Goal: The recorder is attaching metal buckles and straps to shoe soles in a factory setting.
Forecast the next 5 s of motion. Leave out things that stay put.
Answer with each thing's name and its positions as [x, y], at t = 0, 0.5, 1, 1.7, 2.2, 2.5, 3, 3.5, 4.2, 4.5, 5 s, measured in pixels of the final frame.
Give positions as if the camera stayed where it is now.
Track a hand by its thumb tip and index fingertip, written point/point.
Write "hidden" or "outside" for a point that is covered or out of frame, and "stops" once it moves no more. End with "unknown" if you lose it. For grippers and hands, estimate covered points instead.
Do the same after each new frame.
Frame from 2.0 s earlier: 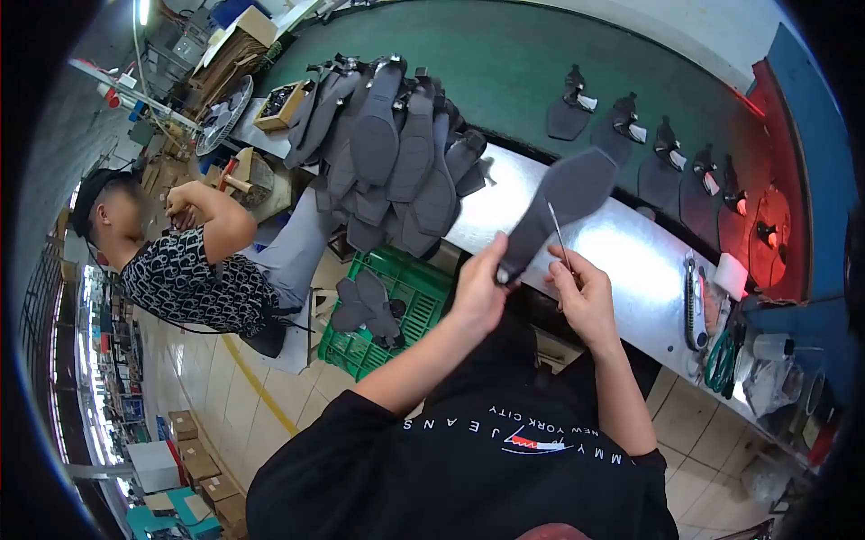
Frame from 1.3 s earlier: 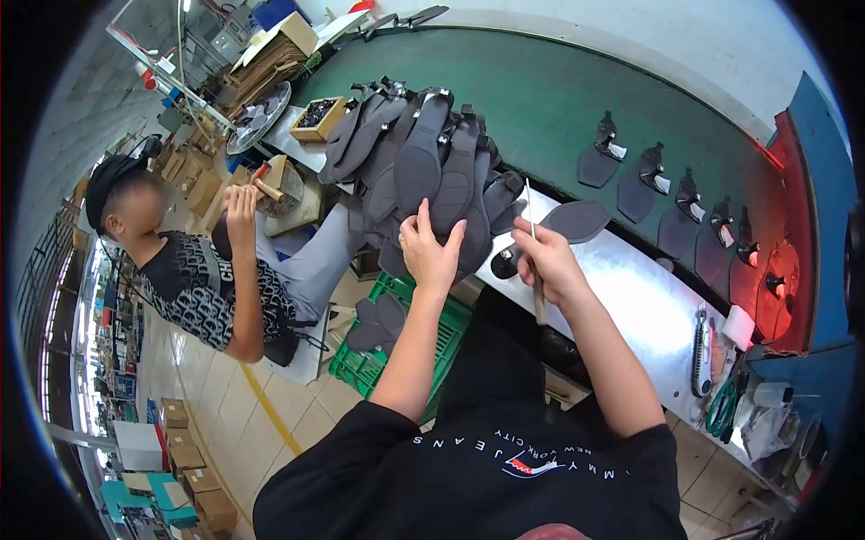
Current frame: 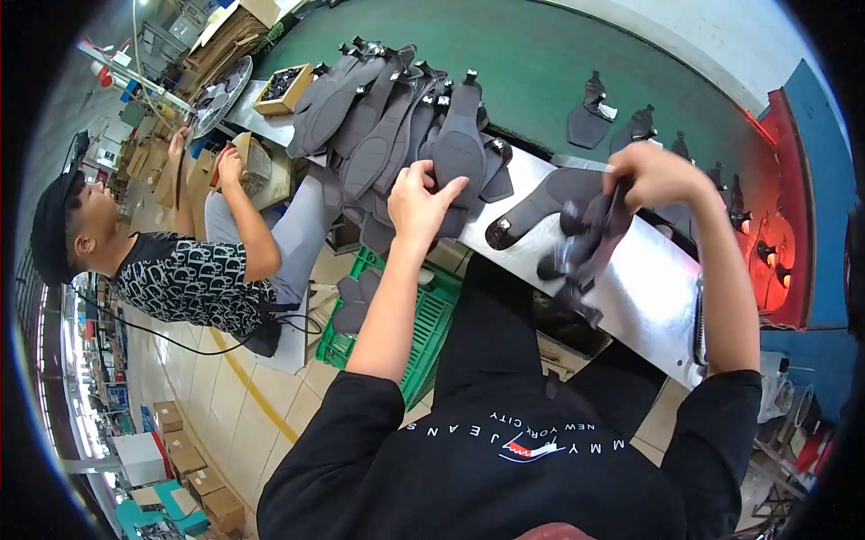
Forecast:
awl with wooden handle: hidden [561, 155] [660, 291] [683, 311] stops
bunch of black heeled soles: [589, 246] [547, 221] stops
black shoe sole: [588, 119] [588, 119] [584, 118] [606, 116] [634, 362] [695, 366] [608, 361] [604, 363] [598, 368] [598, 368] [598, 354]
glossy black heel: [601, 108] [601, 108] [596, 106] [631, 218] [643, 359] [616, 375] [574, 337] [577, 340] [580, 350] [585, 360] [589, 341]
left hand: [460, 182]/[431, 171] [421, 187]/[394, 188] [589, 105]/[574, 81] [629, 50]/[623, 35] [627, 386]/[632, 364] [599, 382]/[617, 357] [574, 341]/[584, 315] [579, 349]/[592, 325] [568, 358]/[597, 336] [566, 359]/[603, 343] [574, 345]/[601, 318]
right hand: [629, 203]/[612, 190] [581, 187]/[577, 155] [673, 304]/[674, 284] [693, 314]/[699, 292] [680, 330]/[655, 293] [703, 366]/[717, 320] [613, 385]/[624, 349] [621, 389]/[624, 349] [614, 387]/[628, 351] [610, 385]/[625, 349] [610, 370]/[611, 356]

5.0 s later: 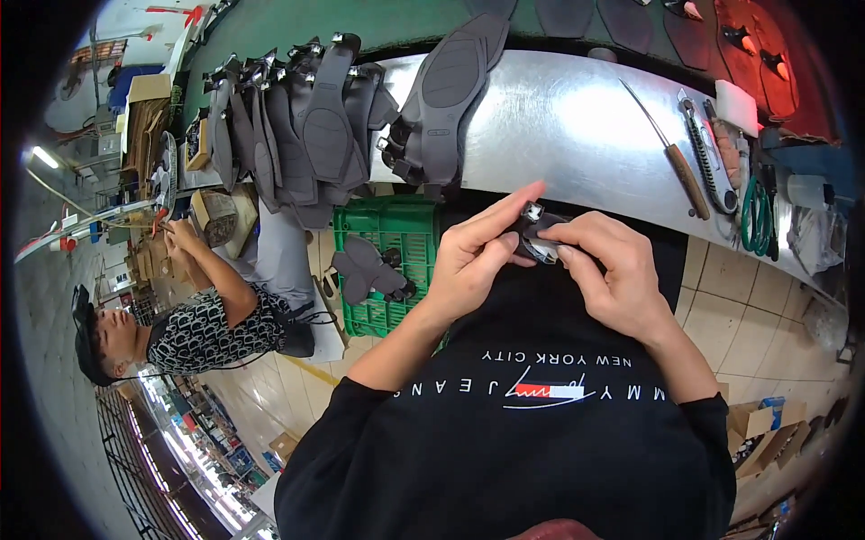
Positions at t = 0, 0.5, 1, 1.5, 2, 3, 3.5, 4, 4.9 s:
awl with wooden handle: [669, 147] [669, 147] [669, 147] [669, 147] [669, 147] [659, 135] [556, 213] [539, 237] [541, 212]
black shoe sole: [557, 235] [556, 233] [562, 239] [551, 241] [553, 245] [540, 142] [577, 136] [602, 175] [486, 87]
glossy black heel: [534, 224] [530, 221] [530, 218] [511, 234] [514, 251] [484, 216] [508, 223] [501, 222] [482, 212]
left hand: [512, 237]/[534, 192] [513, 241]/[531, 194] [513, 236]/[533, 191] [498, 220]/[519, 183] [522, 232]/[535, 221] [476, 184]/[497, 177] [512, 175]/[522, 186] [450, 163]/[515, 189] [436, 142]/[486, 150]
right hand: [569, 254]/[561, 236] [564, 257]/[547, 240] [548, 271]/[550, 249] [551, 252]/[557, 232] [552, 250]/[568, 242] [669, 148]/[663, 124] [563, 231]/[556, 193] [545, 242]/[534, 210] [555, 223]/[557, 222]

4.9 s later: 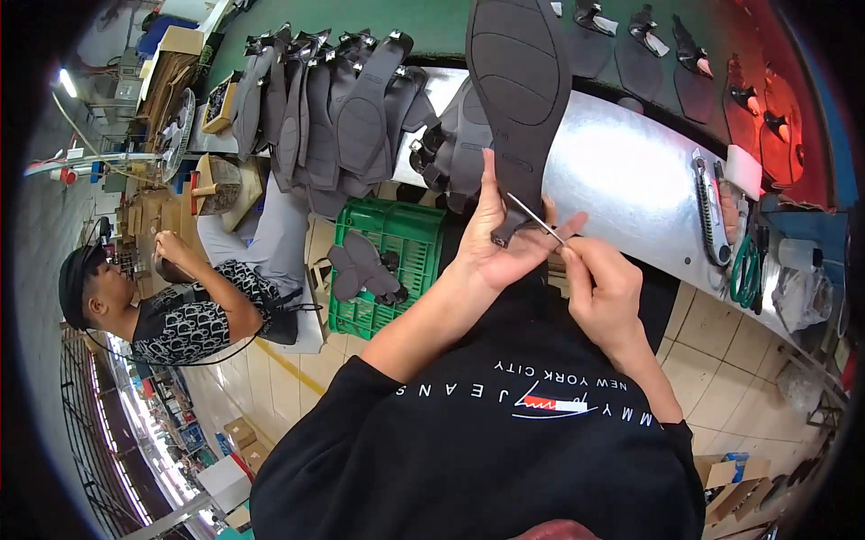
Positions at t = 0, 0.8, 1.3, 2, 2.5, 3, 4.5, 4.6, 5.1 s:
awl with wooden handle: [558, 240] [570, 256] [669, 200] [679, 199] stops
black shoe sole: [520, 115] [520, 94] [484, 109] stops
black shoe sole: [529, 19] [529, 19] [529, 19] [521, 13] [620, 117] [603, 238] [590, 267] [590, 266] [595, 256]
glossy black heel: [504, 231] [469, 203] [430, 162] hidden hidden hidden hidden hidden hidden
glossy black heel: [551, 4] [551, 4] [551, 4] [531, 1] [649, 67] [557, 219] [561, 246] [564, 244] [578, 233]
left hand: [474, 156]/[519, 173] [433, 128]/[485, 142] [405, 110]/[391, 98] [527, 18]/[510, 8] [614, 82]/[616, 57] [534, 221]/[548, 189] [538, 256]/[564, 221] [536, 257]/[562, 222] [542, 247]/[572, 206]
right hand: [570, 252]/[572, 251] [584, 252]/[581, 256] [676, 211]/[671, 205] [678, 204]/[688, 172] [701, 215]/[695, 163] [598, 274]/[626, 255] [590, 284]/[599, 239] [590, 281]/[600, 238] [588, 270]/[596, 235]

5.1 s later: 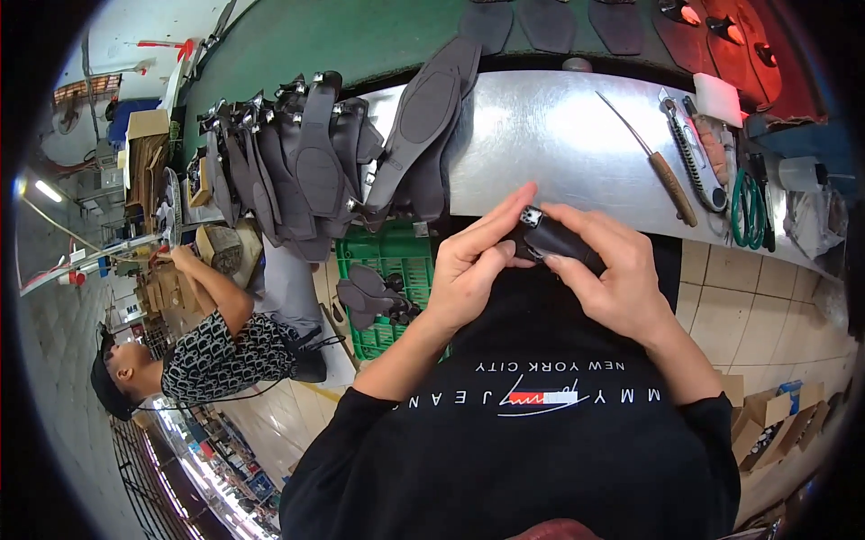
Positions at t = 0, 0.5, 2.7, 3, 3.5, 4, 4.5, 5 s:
awl with wooden handle: [651, 155] [651, 155] [637, 161] [535, 245] [563, 231] [562, 240] [500, 301] [483, 292]
black shoe sole: [562, 243] [557, 248] [520, 137] [533, 127] [580, 156] [572, 200] [580, 191] [401, 85]
glossy black heel: [531, 227] [531, 228] [467, 229] [489, 238] [497, 247] [481, 247] [461, 239] [441, 214]
left hand: [509, 246]/[528, 196] [516, 247]/[529, 202] [461, 196]/[479, 188] [481, 185]/[501, 191] [495, 187]/[519, 200] [422, 189]/[501, 211] [402, 183]/[478, 202] [382, 150]/[438, 161]
right hand: [560, 258]/[556, 220] [555, 278]/[550, 255] [645, 179]/[636, 161] [550, 258]/[542, 191] [569, 245]/[551, 215] [562, 245]/[537, 227] [531, 287]/[519, 285] [512, 279]/[508, 278]

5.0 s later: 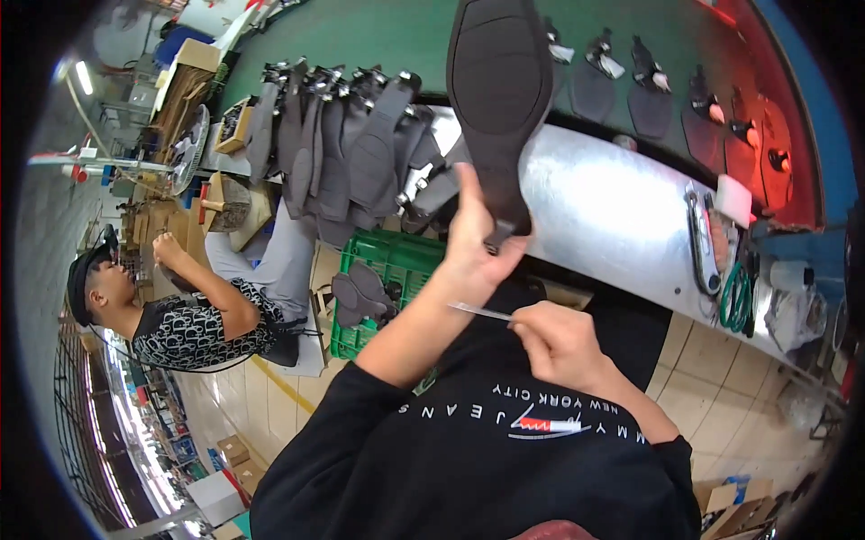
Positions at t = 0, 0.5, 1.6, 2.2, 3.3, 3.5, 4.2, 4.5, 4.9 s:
awl with wooden handle: [511, 319] [538, 191] [633, 198] [679, 213] [674, 230] stops
bunch of black heeled soles: [457, 197] [447, 194] [237, 83] hidden hidden hidden hidden hidden hidden
black shoe sole: [499, 115] [490, 154] hidden hidden hidden hidden hidden hidden hidden
black shoe sole: [544, 69] [544, 69] [544, 69] [544, 69] [602, 155] [640, 252] [574, 292] stops
glossy black heel: [496, 239] [467, 236] hidden hidden hidden hidden hidden hidden hidden
glossy black heel: [558, 52] [558, 52] [558, 52] [558, 52] [599, 128] [572, 244] [533, 265] stops
left hand: [448, 165]/[496, 192] [455, 134]/[437, 146] [225, 94]/[229, 97] [314, 53]/[345, 42] [580, 137]/[583, 111] [556, 252]/[569, 226] [529, 278]/[539, 246] [528, 282]/[537, 251] [528, 287]/[539, 252]
right hand: [533, 314]/[531, 312] [512, 169]/[509, 180] [619, 170]/[607, 156] [676, 223]/[677, 201] [667, 238]/[664, 204] [643, 266]/[647, 222] [578, 320]/[590, 277] stops

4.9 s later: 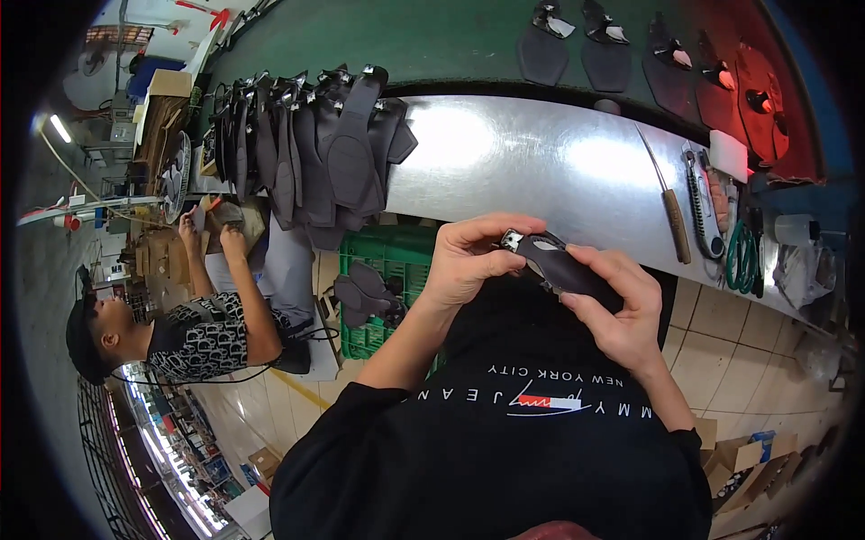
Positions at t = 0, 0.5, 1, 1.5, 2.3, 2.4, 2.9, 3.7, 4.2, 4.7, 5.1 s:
black shoe sole: [566, 271] [566, 275] [562, 270] [557, 273] [557, 277] [557, 277] [559, 275] [554, 274] [552, 276] [544, 280] [544, 287]
glossy black heel: [522, 247] [521, 249] [517, 247] [515, 250] [521, 257] [521, 256] [532, 257] [534, 254] [525, 258] [514, 279] [515, 291]
left hand: [519, 267]/[526, 229] [521, 268]/[530, 230] [518, 260]/[528, 230] [517, 263]/[526, 234] [510, 271]/[531, 240] [512, 269]/[533, 239] [513, 267]/[539, 237] [521, 265]/[538, 234] [513, 254]/[534, 238] [514, 241]/[533, 254] [517, 254]/[530, 266]
right hand: [572, 297]/[577, 251] [571, 298]/[576, 254] [570, 296]/[572, 253] [564, 294]/[569, 254] [559, 293]/[566, 254] [559, 290]/[567, 253] [559, 290]/[560, 255] [549, 304]/[548, 281] [543, 302]/[546, 285] [544, 283]/[556, 279] [543, 282]/[556, 283]

